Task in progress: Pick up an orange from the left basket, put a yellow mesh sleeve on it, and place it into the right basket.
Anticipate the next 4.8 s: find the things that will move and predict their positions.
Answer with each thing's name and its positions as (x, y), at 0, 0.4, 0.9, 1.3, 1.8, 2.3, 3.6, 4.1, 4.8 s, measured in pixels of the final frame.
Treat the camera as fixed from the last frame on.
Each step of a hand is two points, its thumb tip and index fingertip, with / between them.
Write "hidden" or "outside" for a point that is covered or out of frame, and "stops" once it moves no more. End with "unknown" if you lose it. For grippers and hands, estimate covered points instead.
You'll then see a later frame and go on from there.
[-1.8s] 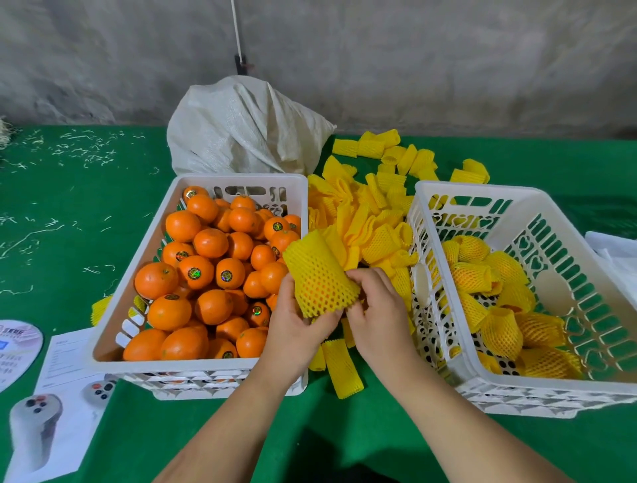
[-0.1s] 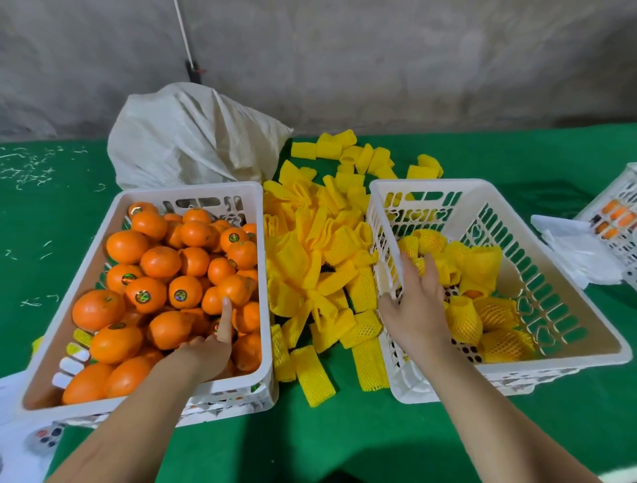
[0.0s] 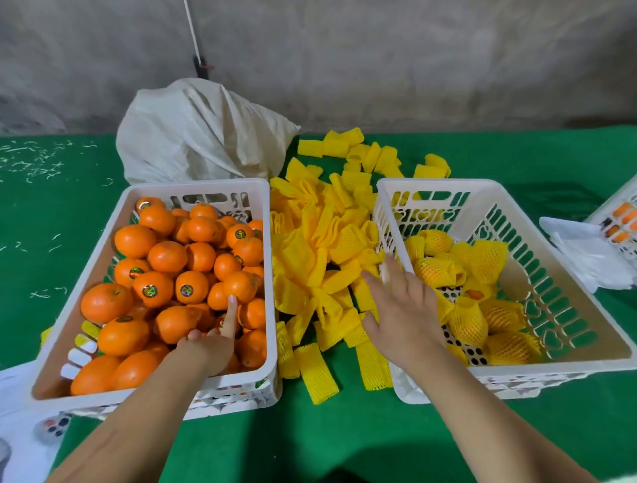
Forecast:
orange: (239, 287) (220, 294) (285, 295) (308, 308) (297, 306) (282, 299) (259, 296) (288, 300) (271, 288)
yellow mesh sleeve: hidden hidden (341, 289) (301, 272) (305, 269) (302, 265) (279, 264) (278, 267) (273, 278)
left hand: (231, 338)/(231, 303) (241, 297)/(217, 275) (301, 301)/(278, 270) (321, 314)/(308, 282) (307, 307)/(303, 277) (298, 304)/(272, 275) (280, 287)/(277, 274) (304, 306)/(246, 256) (292, 296)/(259, 267)
right hand: (363, 311)/(367, 269) (335, 329)/(330, 316) (340, 325)/(342, 309) (322, 284)/(325, 286) (311, 275)/(320, 275) (305, 298)/(310, 293) (307, 304)/(297, 283) (319, 289)/(296, 267) (302, 312)/(297, 301)

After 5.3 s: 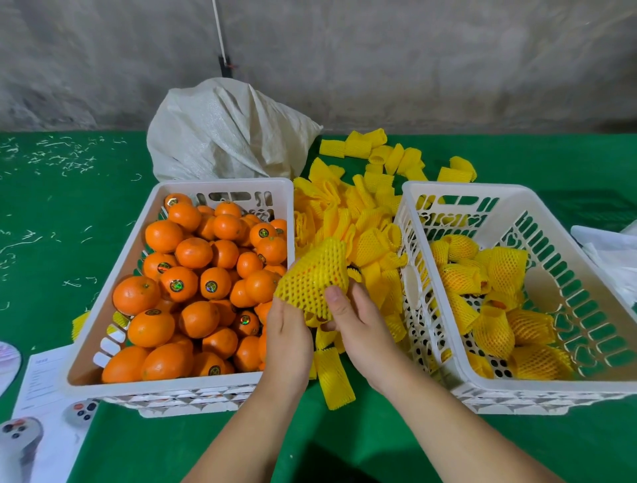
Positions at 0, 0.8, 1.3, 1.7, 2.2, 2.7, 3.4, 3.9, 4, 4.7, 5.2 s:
orange: (309, 289) (329, 285) (457, 250) (489, 292) (493, 297) stops
yellow mesh sleeve: (314, 279) (329, 279) (456, 243) (492, 291) (497, 298) stops
orange: (262, 286) (262, 286) (262, 286) (262, 286) (258, 279) (313, 278) (314, 299) (320, 283) (316, 283) (318, 289) (329, 292)
yellow mesh sleeve: hidden hidden hidden hidden (323, 318) (338, 288) (334, 271) (340, 263) (334, 263) (326, 262) (329, 266)
left hand: (299, 288)/(309, 260) (333, 293)/(334, 278) (291, 291)/(289, 261) (272, 313)/(243, 275) (271, 290)/(244, 263) (316, 285)/(311, 272) (308, 302)/(322, 276) (324, 285)/(302, 268) (322, 281)/(303, 262) (328, 295)/(311, 269) (341, 299)/(317, 271)
right hand: (325, 285)/(321, 266) (345, 293)/(348, 257) (428, 256)/(461, 238) (454, 287)/(503, 291) (340, 352)/(333, 338) (339, 269)/(341, 257) (343, 275)/(341, 276) (356, 271)/(355, 266) (352, 276)/(352, 269) (347, 289)/(333, 276) (360, 280)/(349, 264)

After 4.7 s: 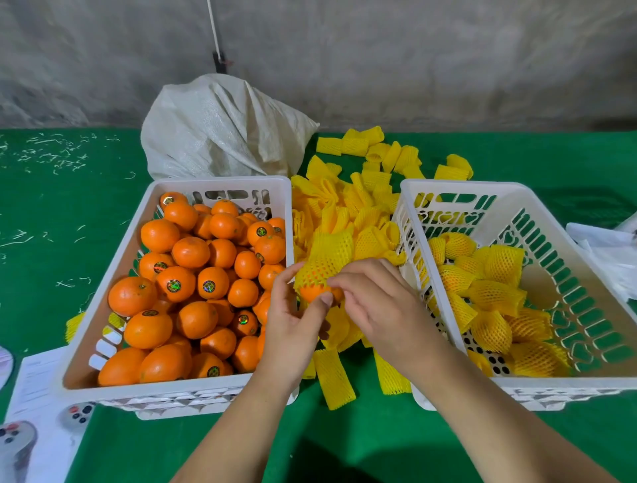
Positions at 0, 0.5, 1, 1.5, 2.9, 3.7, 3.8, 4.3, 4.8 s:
orange: (318, 289) (331, 291) (327, 291) (319, 281) (455, 281) stops
yellow mesh sleeve: (326, 261) (331, 266) (324, 273) (319, 272) (454, 279) stops
orange: (266, 310) (266, 310) (266, 310) (266, 310) (273, 304) (331, 287) (332, 290) (331, 289) (321, 281)
yellow mesh sleeve: hidden hidden hidden hidden hidden hidden hidden (350, 322) (337, 250)
left hand: (328, 295)/(311, 268) (341, 298)/(317, 270) (343, 299)/(313, 268) (333, 298)/(300, 262) (288, 322)/(269, 286) (344, 306)/(321, 268) (344, 308)/(325, 269) (344, 305)/(325, 271) (322, 286)/(320, 270)
right hand: (348, 288)/(334, 275) (361, 279)/(350, 263) (361, 290)/(349, 262) (326, 297)/(342, 254) (451, 281)/(467, 256) (358, 337)/(363, 320) (360, 329)/(363, 330) (358, 330)/(370, 328) (361, 269)/(356, 264)

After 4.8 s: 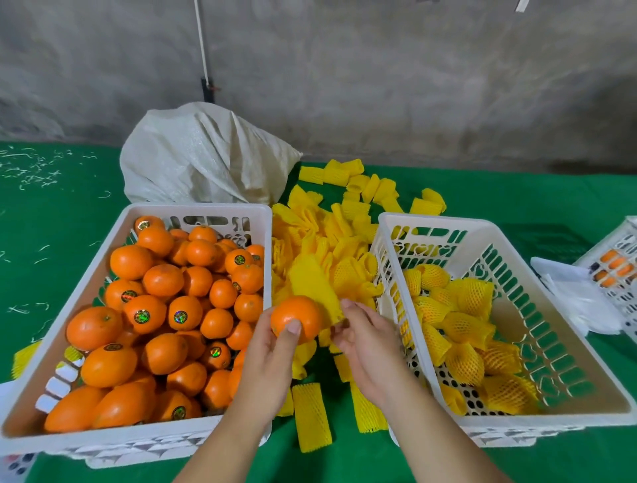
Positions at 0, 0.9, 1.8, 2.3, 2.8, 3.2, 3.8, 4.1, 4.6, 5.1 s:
orange: (297, 319) (300, 362) (303, 351) (294, 340) (281, 331) (295, 333) (287, 329) (290, 332) (279, 323) (293, 324)
yellow mesh sleeve: (315, 284) (314, 323) (332, 303) (313, 300) (316, 303) (301, 296) (283, 305) (290, 307) (278, 307) (295, 314)
left hand: (298, 323)/(297, 305) (290, 330)/(312, 322) (298, 332)/(314, 331) (317, 345)/(290, 317) (299, 326)/(281, 297) (311, 342)/(281, 296) (295, 332)/(281, 301) (297, 332)/(287, 304) (293, 325)/(274, 304) (306, 335)/(292, 304)
right hand: (338, 303)/(334, 298) (318, 326)/(314, 313) (322, 337)/(323, 321) (318, 324)/(314, 315) (312, 336)/(304, 315) (324, 320)/(313, 309) (303, 343)/(302, 308) (318, 328)/(311, 304) (292, 363)/(302, 322) (319, 335)/(308, 326)

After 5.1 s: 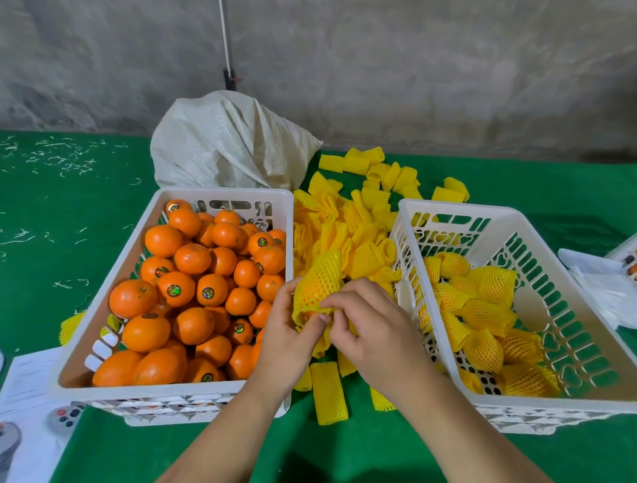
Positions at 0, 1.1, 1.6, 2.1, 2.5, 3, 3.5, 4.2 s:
orange: (316, 297) (347, 299) (476, 295) (483, 316) stops
yellow mesh sleeve: (317, 287) (347, 304) (480, 292) (487, 317) stops
orange: hidden hidden (267, 313) (266, 335) (301, 298) (325, 306) (328, 318) (308, 310)
yellow mesh sleeve: hidden hidden (321, 331) (321, 331) (321, 331) (336, 283) (324, 283) (319, 280)
left hand: (326, 309)/(314, 280) (335, 338)/(336, 285) (276, 324)/(267, 300) (269, 341)/(260, 320) (317, 306)/(290, 277) (336, 319)/(319, 283) (335, 331)/(326, 295) (322, 323)/(303, 277)
right hand: (340, 307)/(329, 299) (328, 300)/(342, 271) (440, 290)/(510, 291) (389, 322)/(405, 273) (309, 364)/(307, 341) (348, 293)/(354, 278) (343, 297)/(344, 291) (327, 314)/(320, 300)

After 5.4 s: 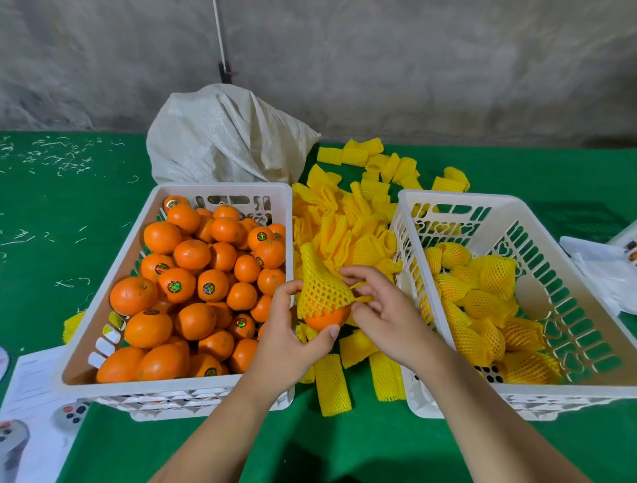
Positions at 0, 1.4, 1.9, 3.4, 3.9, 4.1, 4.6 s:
orange: (326, 309) (304, 290) (306, 292) (476, 312) stops
yellow mesh sleeve: (322, 284) (310, 285) (308, 288) (476, 312) stops
yellow mesh sleeve: (357, 348) (357, 348) (357, 348) (357, 348) (352, 338) (345, 333) (330, 334)
left hand: (338, 320)/(310, 283) (316, 305)/(303, 274) (320, 301)/(296, 270) (290, 280)/(303, 296) unknown
right hand: (350, 303)/(336, 275) (335, 316)/(325, 301) (332, 323)/(332, 299) (391, 331)/(390, 305) (357, 347)/(357, 343) (357, 332)/(361, 323) (343, 342)/(347, 317)

